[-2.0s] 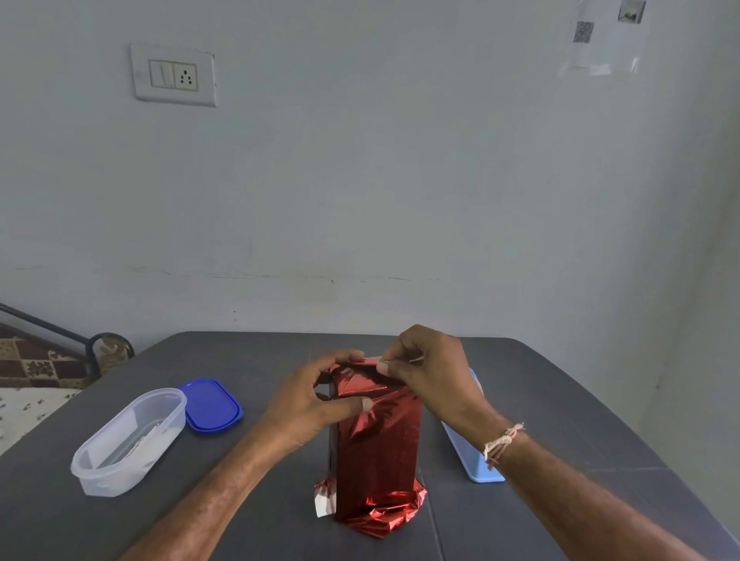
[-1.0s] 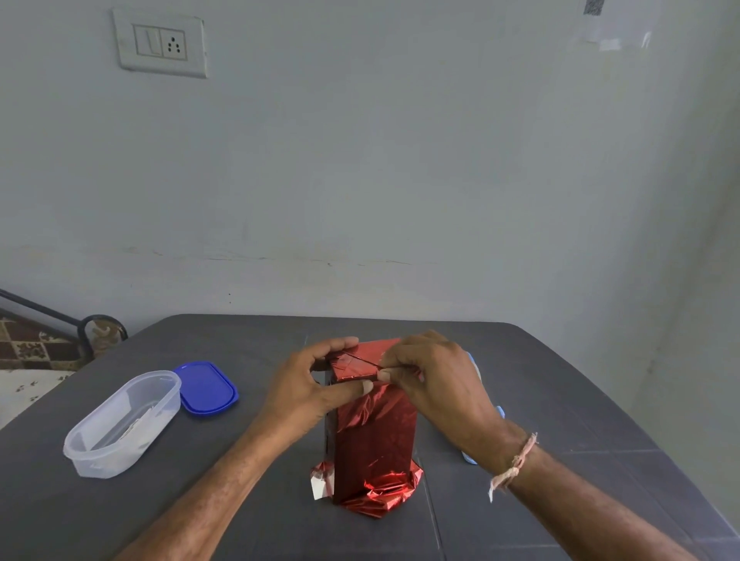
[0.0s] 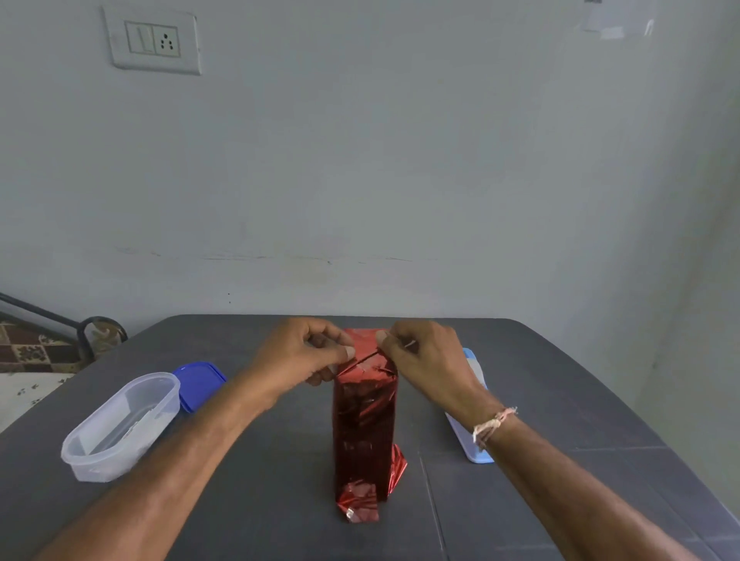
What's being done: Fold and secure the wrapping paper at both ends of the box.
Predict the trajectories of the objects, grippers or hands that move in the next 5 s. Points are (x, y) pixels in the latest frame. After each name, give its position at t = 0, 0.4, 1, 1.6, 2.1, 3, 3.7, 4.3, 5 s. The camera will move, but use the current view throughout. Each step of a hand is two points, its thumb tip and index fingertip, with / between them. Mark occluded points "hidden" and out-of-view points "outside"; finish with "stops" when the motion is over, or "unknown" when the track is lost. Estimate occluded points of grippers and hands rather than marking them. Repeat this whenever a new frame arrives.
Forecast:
piece of clear tape: hidden hidden hidden hidden hidden hidden (493, 434) (420, 347) (369, 339)
left hand: (353, 351)/(351, 349) (365, 351)/(364, 338) (368, 353)/(364, 336) (367, 353)/(364, 338) (366, 354)/(364, 338) (366, 354)/(363, 338) (367, 355)/(364, 339) (368, 353)/(365, 337) (366, 351)/(362, 333)
right hand: (382, 334)/(399, 358) (367, 334)/(385, 344) (379, 343)/(383, 343) (478, 366)/(478, 373) (484, 400)/(494, 408) (491, 417)/(496, 431) (494, 449)/(491, 454) (424, 339)/(421, 356) (364, 335)/(377, 337)

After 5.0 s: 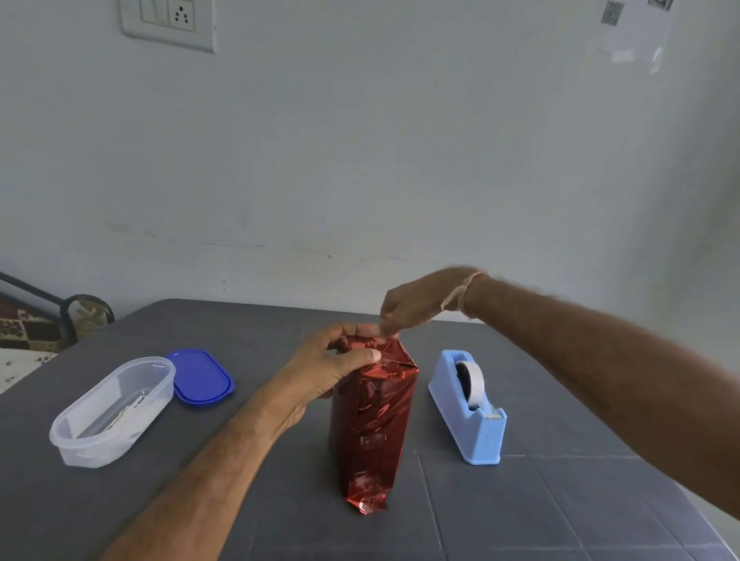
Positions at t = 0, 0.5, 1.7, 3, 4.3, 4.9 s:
left hand: (380, 349)/(375, 330) (381, 348)/(376, 330) (378, 350)/(374, 333) (378, 344)/(377, 327) (355, 338)/(329, 353) (326, 337)/(338, 384)
right hand: (376, 332)/(387, 335) (370, 340)/(398, 326) (388, 330)/(372, 358) (410, 352)/(397, 341) (404, 347)/(384, 364) (393, 375)/(362, 409)

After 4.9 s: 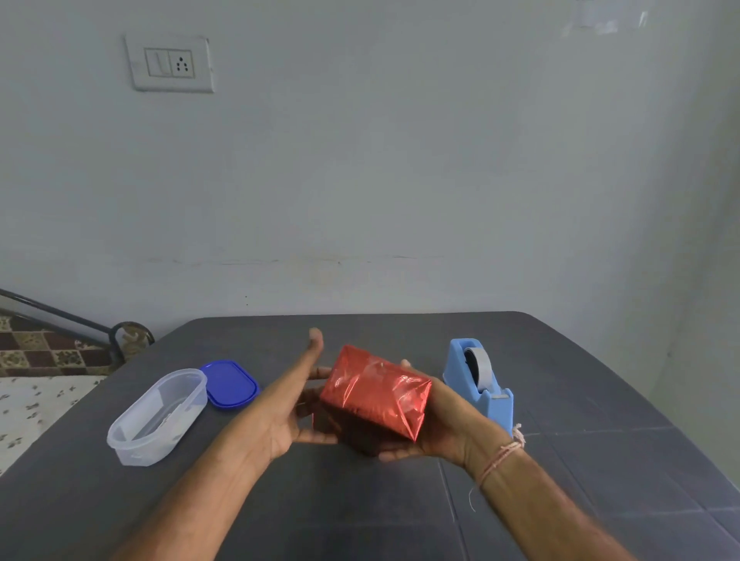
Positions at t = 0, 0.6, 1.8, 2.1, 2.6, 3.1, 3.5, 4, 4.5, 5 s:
box wrapped in red foil paper: (372, 403) (368, 418) (371, 415) (376, 411) (372, 412) (363, 417) (361, 417) (366, 417) stops
left hand: (324, 333)/(343, 376) (366, 400)/(349, 361) (363, 319)/(357, 314) (329, 256)/(330, 261) (376, 403)/(341, 334) (370, 399)/(340, 331) (363, 391)/(337, 331) (380, 375)/(305, 290) (377, 394)/(325, 318) (374, 399)/(348, 339)
right hand: (391, 363)/(370, 398) (397, 349)/(399, 339) (393, 396)/(403, 317) (396, 396)/(409, 317) (401, 340)/(415, 293) (334, 340)/(372, 356) (333, 331)/(362, 347) (416, 303)/(414, 291) (386, 383)/(394, 327) (385, 391)/(386, 332)

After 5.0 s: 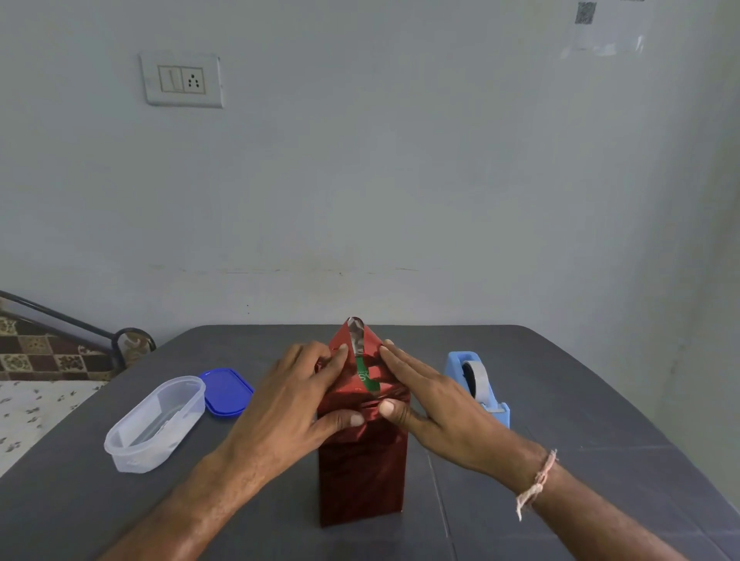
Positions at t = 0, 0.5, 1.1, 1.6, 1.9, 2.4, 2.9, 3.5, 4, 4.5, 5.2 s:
left hand: (368, 410)/(345, 349) (328, 339)/(340, 369) (353, 376)/(346, 361) (356, 378)/(343, 350) (357, 377)/(348, 363) (363, 383)/(355, 358) (364, 383)/(361, 342) (366, 385)/(372, 335) (366, 386)/(374, 351) (374, 392)/(377, 357) (373, 390)/(372, 358)
right hand: (379, 402)/(382, 344) (408, 347)/(381, 357) (382, 372)/(379, 347) (386, 380)/(376, 352) (386, 379)/(377, 356) (384, 385)/(374, 363) (376, 399)/(369, 361) (375, 398)/(369, 361) (376, 399)/(370, 363) (375, 400)/(369, 363) (386, 395)/(384, 347)

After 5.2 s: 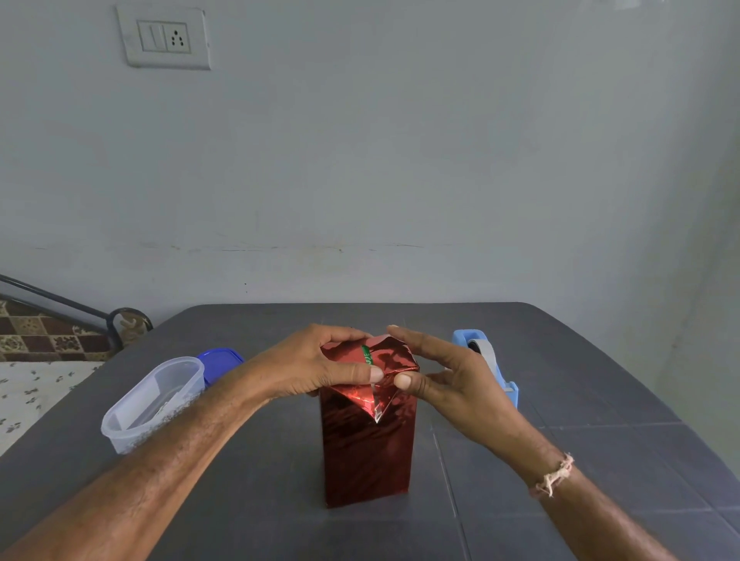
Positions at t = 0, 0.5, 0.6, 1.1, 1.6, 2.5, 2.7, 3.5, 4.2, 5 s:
piece of clear tape: hidden hidden hidden hidden hidden hidden (501, 393) (503, 398) (499, 409) (359, 315)
right hand: (395, 377)/(392, 327) (460, 350)/(457, 335) (483, 354)/(482, 346) (496, 371)/(503, 388) (491, 382)/(502, 385) (499, 395)/(504, 408) (502, 399)/(502, 413) (498, 405)/(496, 412) (492, 422)/(490, 432) (360, 299)/(382, 321)

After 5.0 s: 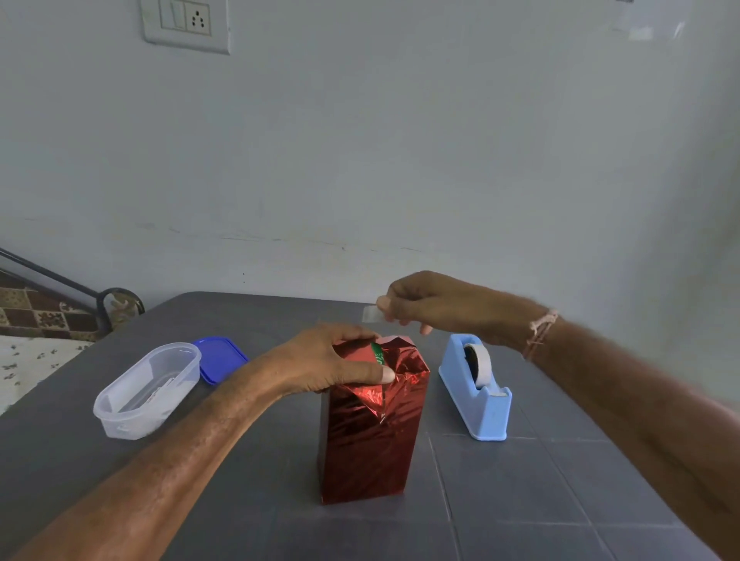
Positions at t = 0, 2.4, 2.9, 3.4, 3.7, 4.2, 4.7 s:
left hand: (392, 376)/(385, 337) (391, 375)/(387, 345) (391, 377)/(383, 342) (394, 376)/(391, 337) (394, 369)/(389, 316) (373, 338)/(394, 334) (377, 350)/(401, 336)

